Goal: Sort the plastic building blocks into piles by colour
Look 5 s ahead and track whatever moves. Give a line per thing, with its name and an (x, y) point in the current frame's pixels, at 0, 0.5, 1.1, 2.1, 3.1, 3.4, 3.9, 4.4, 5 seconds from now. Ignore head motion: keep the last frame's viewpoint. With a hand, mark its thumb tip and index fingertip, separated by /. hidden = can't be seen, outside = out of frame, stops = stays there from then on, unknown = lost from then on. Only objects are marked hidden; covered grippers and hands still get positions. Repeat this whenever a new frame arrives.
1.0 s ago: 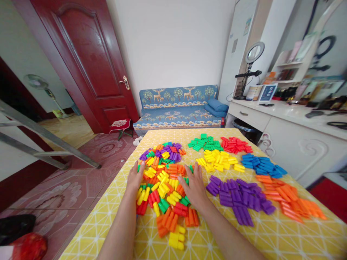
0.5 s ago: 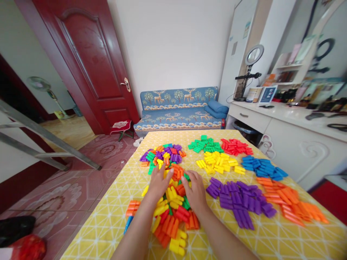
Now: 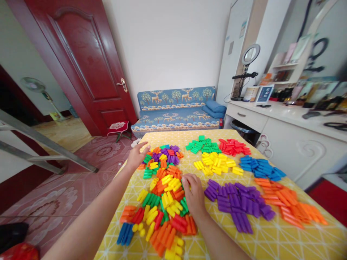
yellow block: hidden hidden hidden hidden (170, 193) (193, 167) (210, 166) (199, 166) (199, 166)
left hand: (150, 146)/(148, 143) (152, 152)/(154, 151) (164, 180)/(165, 169) (138, 170)/(143, 167) (139, 168)/(145, 165) (139, 169)/(146, 165) (142, 169)/(147, 165) (153, 175)/(154, 166) (158, 178)/(161, 170)
right hand: (184, 178)/(181, 178) (184, 178)/(181, 178) (182, 181)/(179, 176) (183, 179)/(179, 178) (165, 203)/(165, 196) (195, 170)/(196, 166) (210, 163)/(211, 162) (198, 171)/(197, 165) (178, 182)/(174, 175)

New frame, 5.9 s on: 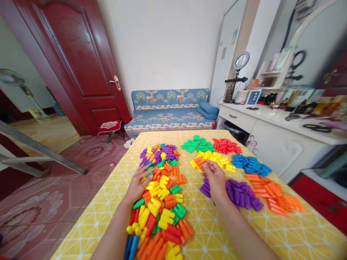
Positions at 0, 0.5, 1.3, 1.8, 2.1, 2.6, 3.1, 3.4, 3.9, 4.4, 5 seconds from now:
pile of purple blocks: (235, 196) (235, 196) (229, 196) (223, 195) (222, 196) (230, 196) (230, 199) (230, 199) (228, 196) stops
orange block: (201, 163) (256, 176) (252, 179) (252, 179) (252, 179) (252, 179) (252, 179) (252, 179) (252, 179) (252, 179) hidden
green block: (176, 190) (176, 190) (176, 190) (176, 190) (176, 190) (176, 190) (176, 190) (176, 190) (176, 190) (175, 186) (195, 146)
right hand: (204, 163)/(205, 161) (257, 172)/(258, 171) (238, 176)/(233, 177) (231, 176)/(228, 181) (223, 179)/(226, 178) (198, 191)/(194, 181) (212, 186)/(208, 180) (210, 184)/(210, 185) (182, 192)/(170, 188) (179, 186)/(173, 179) (194, 149)/(192, 148)

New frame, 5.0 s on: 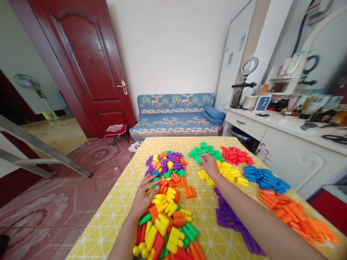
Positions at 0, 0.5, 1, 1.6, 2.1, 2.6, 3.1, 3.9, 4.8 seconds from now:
orange block: (190, 192) (190, 192) (190, 192) (226, 186) (278, 201) (271, 203) (271, 203) (271, 203) hidden
orange block: (179, 219) (179, 219) (179, 219) (179, 219) (179, 219) (179, 219) (178, 217) (193, 217) (270, 196)
right hand: (201, 158)/(200, 157) (203, 153)/(201, 154) (186, 193)/(186, 186) (220, 187)/(223, 178) (273, 198)/(274, 191) (251, 199)/(247, 189) (180, 221)/(172, 208) (194, 223)/(187, 206) (265, 186)/(271, 184)

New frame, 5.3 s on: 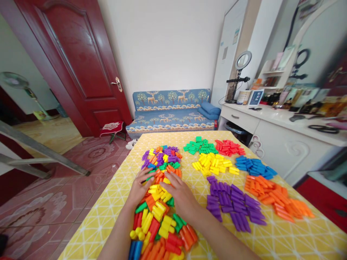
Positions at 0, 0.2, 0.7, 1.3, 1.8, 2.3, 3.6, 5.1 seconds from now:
yellow block: (166, 183) (166, 187) (195, 172) (199, 166) (198, 167) hidden hidden hidden
yellow block: (180, 202) (180, 202) (180, 202) (180, 202) (180, 201) (198, 169) stops
yellow block: hidden hidden (169, 197) (169, 197) (169, 197) (169, 197) (168, 200) (212, 168)
right hand: (175, 197)/(160, 184) (170, 192)/(161, 186) (196, 174)/(194, 169) (201, 169)/(201, 165) (183, 205)/(179, 196) (195, 170)/(194, 165) (174, 202)/(160, 198) (216, 166)/(217, 162)

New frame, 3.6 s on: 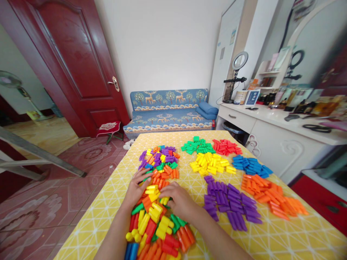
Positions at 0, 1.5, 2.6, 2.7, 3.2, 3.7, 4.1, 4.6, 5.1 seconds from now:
yellow block: (165, 200) (209, 168) (209, 168) (209, 168) hidden hidden hidden hidden hidden
orange block: (173, 189) (173, 189) (183, 172) (184, 172) (225, 165) (271, 183) (262, 186) stops
right hand: (171, 202)/(157, 199) (213, 166)/(214, 162) (188, 166)/(182, 167) (189, 165)/(184, 166) (227, 161)/(225, 159) (266, 178)/(261, 174) (266, 174)/(264, 172) (181, 189)/(174, 181) (163, 188)/(162, 186)

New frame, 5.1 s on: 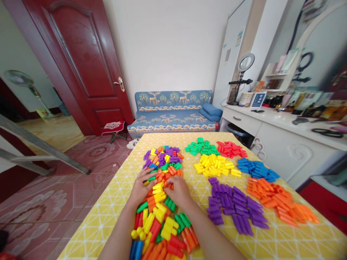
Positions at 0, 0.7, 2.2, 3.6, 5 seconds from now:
orange block: (179, 173) (180, 173) (244, 178) (247, 182) (247, 182)
orange block: (169, 186) (175, 191) (175, 191) (193, 174) (257, 180)
right hand: (167, 188)/(166, 186) (182, 173)/(181, 168) (246, 173)/(245, 177) (194, 172)/(192, 170) (254, 176)/(253, 179)

